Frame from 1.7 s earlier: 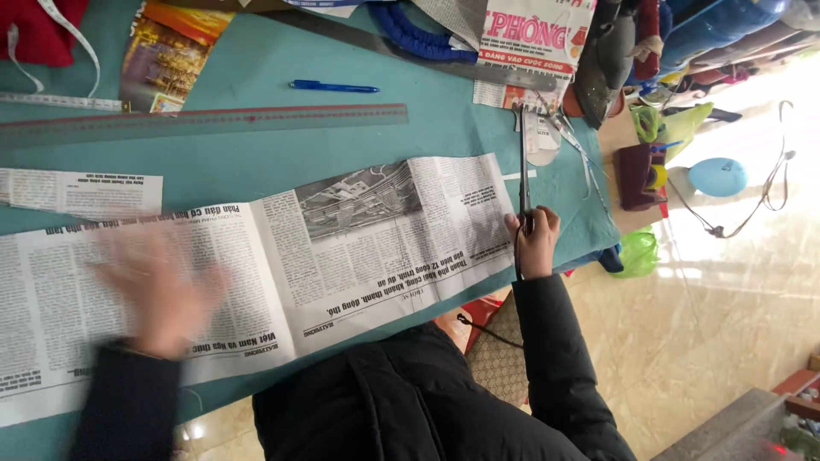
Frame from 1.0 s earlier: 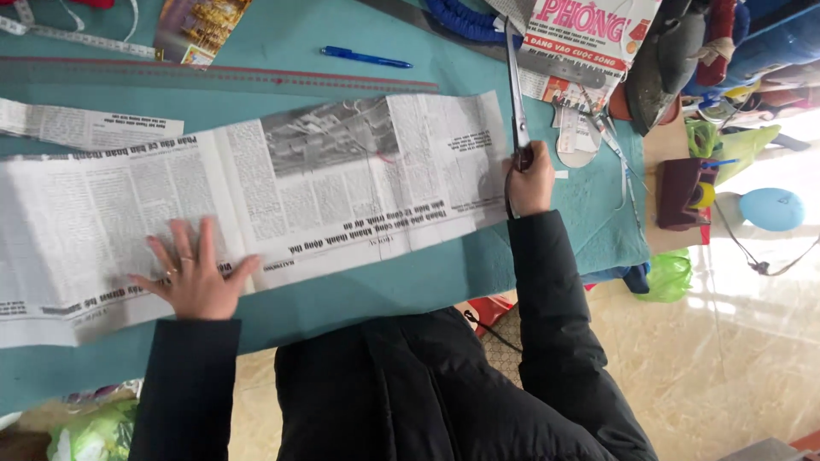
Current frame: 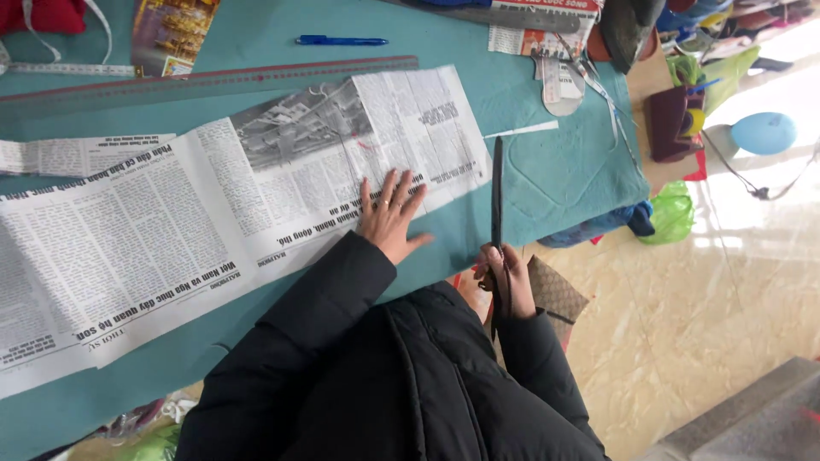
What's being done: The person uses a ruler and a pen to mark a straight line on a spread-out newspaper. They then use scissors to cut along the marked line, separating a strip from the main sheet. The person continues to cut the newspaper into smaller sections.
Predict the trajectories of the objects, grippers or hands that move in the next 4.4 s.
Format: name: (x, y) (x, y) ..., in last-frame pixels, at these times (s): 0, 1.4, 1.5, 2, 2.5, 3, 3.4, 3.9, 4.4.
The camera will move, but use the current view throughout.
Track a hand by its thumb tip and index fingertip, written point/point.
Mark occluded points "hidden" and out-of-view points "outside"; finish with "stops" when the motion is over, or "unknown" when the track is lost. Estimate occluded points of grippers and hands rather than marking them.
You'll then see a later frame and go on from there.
long folded newspaper sheet: (224, 215) (237, 209) stops
large tailor's scissors: (497, 233) (493, 254) (492, 250) (475, 240) (500, 242) (524, 257) (526, 264) (512, 236) (503, 225)
left hand: (434, 239)/(425, 185) (440, 220)/(431, 180) (439, 221)/(425, 180) (429, 222)/(419, 181) (406, 234)/(405, 195) (401, 250)/(399, 216) (419, 220)/(404, 199) (432, 196)/(426, 161) (434, 198)/(427, 162)
right hand: (489, 247)/(482, 248) (500, 279)/(483, 271) (499, 277)/(482, 269) (485, 264)/(466, 258) (517, 269)/(490, 263) (551, 272)/(508, 286) (560, 288)/(518, 285) (519, 264)/(506, 246) (509, 256)/(503, 237)

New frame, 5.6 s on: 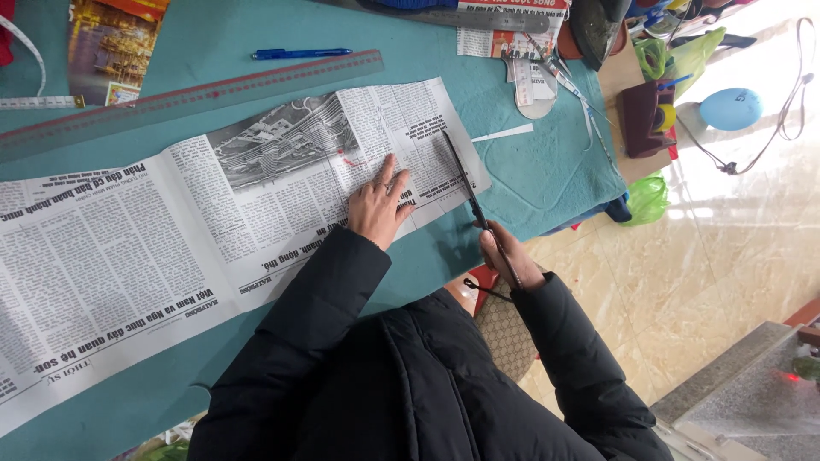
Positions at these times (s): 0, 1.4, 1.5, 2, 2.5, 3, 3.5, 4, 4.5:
large tailor's scissors: (475, 209) (464, 172) (464, 173) (460, 162) (459, 161) (459, 163) (492, 263) (483, 272) (467, 263)
left hand: (413, 207)/(404, 170) (414, 208)/(405, 170) (414, 208)/(406, 171) (414, 207)/(405, 168) (415, 206)/(405, 168) (414, 207)/(404, 169) (424, 239)/(403, 172) (422, 236)/(403, 171) (412, 239)/(400, 175)
right hand: (482, 233)/(472, 228) (468, 193)/(464, 209) (469, 193)/(464, 207) (460, 177)/(452, 186) (462, 175)/(453, 185) (464, 178)/(454, 191) (524, 291)/(490, 286) (511, 299)/(481, 279) (483, 301)/(472, 273)

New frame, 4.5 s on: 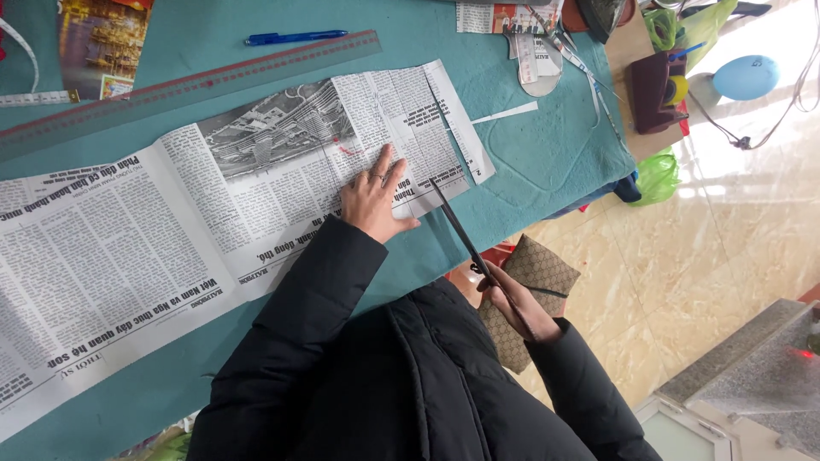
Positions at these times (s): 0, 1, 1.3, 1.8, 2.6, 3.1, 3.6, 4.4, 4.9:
large tailor's scissors: (471, 248) (457, 233) (458, 234) (454, 216) (446, 194) (441, 180) (436, 168) (429, 153) (429, 154)
right hand: (489, 287)/(476, 259) (466, 266)/(463, 247) (464, 264)/(463, 248) (461, 245)/(453, 234) (451, 217)/(443, 217) (445, 198)/(436, 205) (440, 183)/(435, 196) (432, 168)/(428, 183) (428, 168)/(427, 183)

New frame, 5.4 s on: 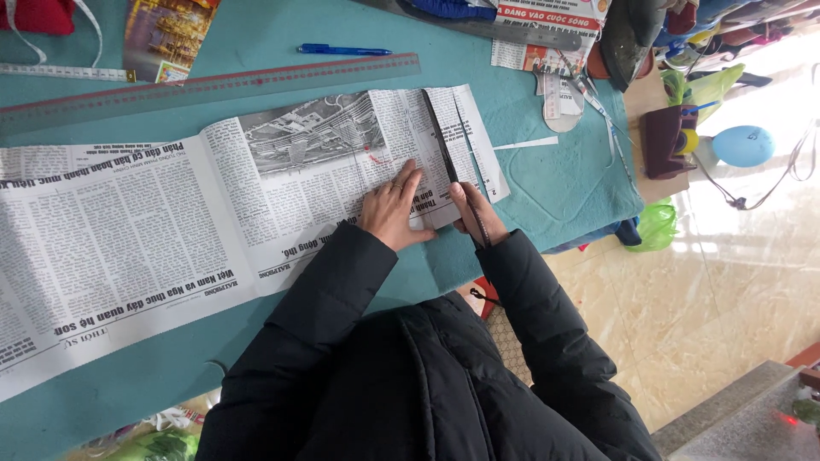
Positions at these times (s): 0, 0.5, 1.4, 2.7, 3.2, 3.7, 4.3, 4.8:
large tailor's scissors: (451, 173) (452, 172) (474, 290) (444, 262) (445, 258) (441, 238) (438, 221) (440, 217)
left hand: (439, 239)/(420, 163) (438, 238)/(419, 165) (419, 246)/(413, 194) (420, 245)/(397, 194) (418, 236)/(396, 190) (420, 239)/(396, 190) (422, 242)/(396, 190) (424, 245)/(394, 190)
right hand: (451, 182)/(444, 195) (452, 182)/(445, 195) (493, 318)/(472, 304) (449, 292)/(443, 279) (451, 286)/(440, 278) (446, 263)/(433, 257) (445, 245)/(431, 246) (445, 241)/(432, 245)

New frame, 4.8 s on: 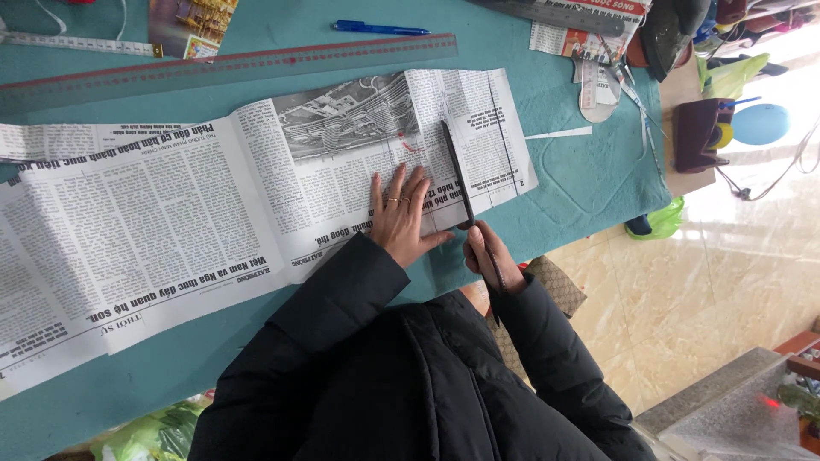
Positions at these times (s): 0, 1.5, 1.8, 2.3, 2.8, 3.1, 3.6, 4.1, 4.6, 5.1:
large tailor's scissors: (468, 206) (462, 169) (461, 168) (457, 160) (456, 159) (456, 160) (465, 172) (497, 276) (470, 300) (451, 280)
left hand: (456, 236)/(428, 179) (416, 111)/(416, 75) (416, 111)/(415, 73) (417, 111)/(415, 73) (417, 111)/(415, 74) (417, 111)/(414, 74) (414, 123)/(412, 82) (407, 165)/(405, 122) (407, 143)/(410, 116) (403, 138)/(416, 117)
right hand: (473, 231)/(458, 234) (462, 193)/(471, 207) (461, 186)/(461, 202) (455, 181)/(459, 197) (455, 180)/(454, 193) (455, 180)/(452, 191) (471, 191)/(471, 208) (519, 312)/(496, 295) (486, 337)/(466, 315) (459, 313)/(448, 291)

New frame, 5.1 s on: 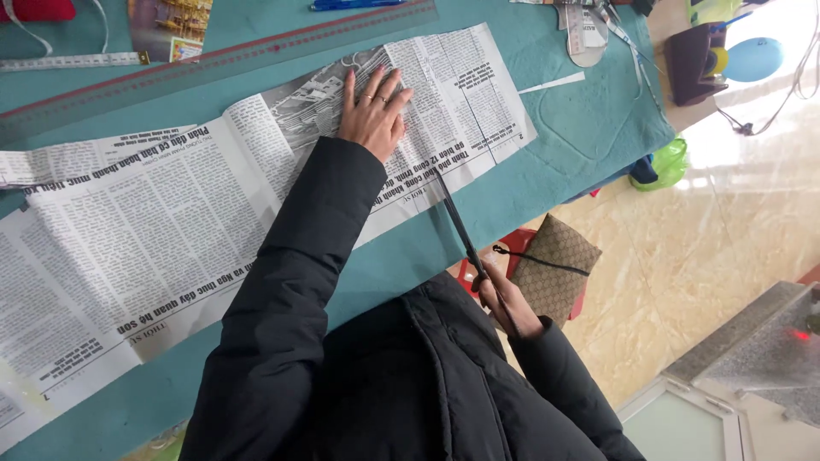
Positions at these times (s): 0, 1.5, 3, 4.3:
large tailor's scissors: (469, 248) (462, 230) (448, 185) (432, 152)
left hand: (398, 115)/(408, 92) (421, 130)/(411, 89) (396, 105)/(398, 75) (396, 99)/(389, 67)
right hand: (483, 279)/(468, 260) (470, 263)/(464, 255) (456, 208)/(443, 211) (432, 170)/(439, 186)

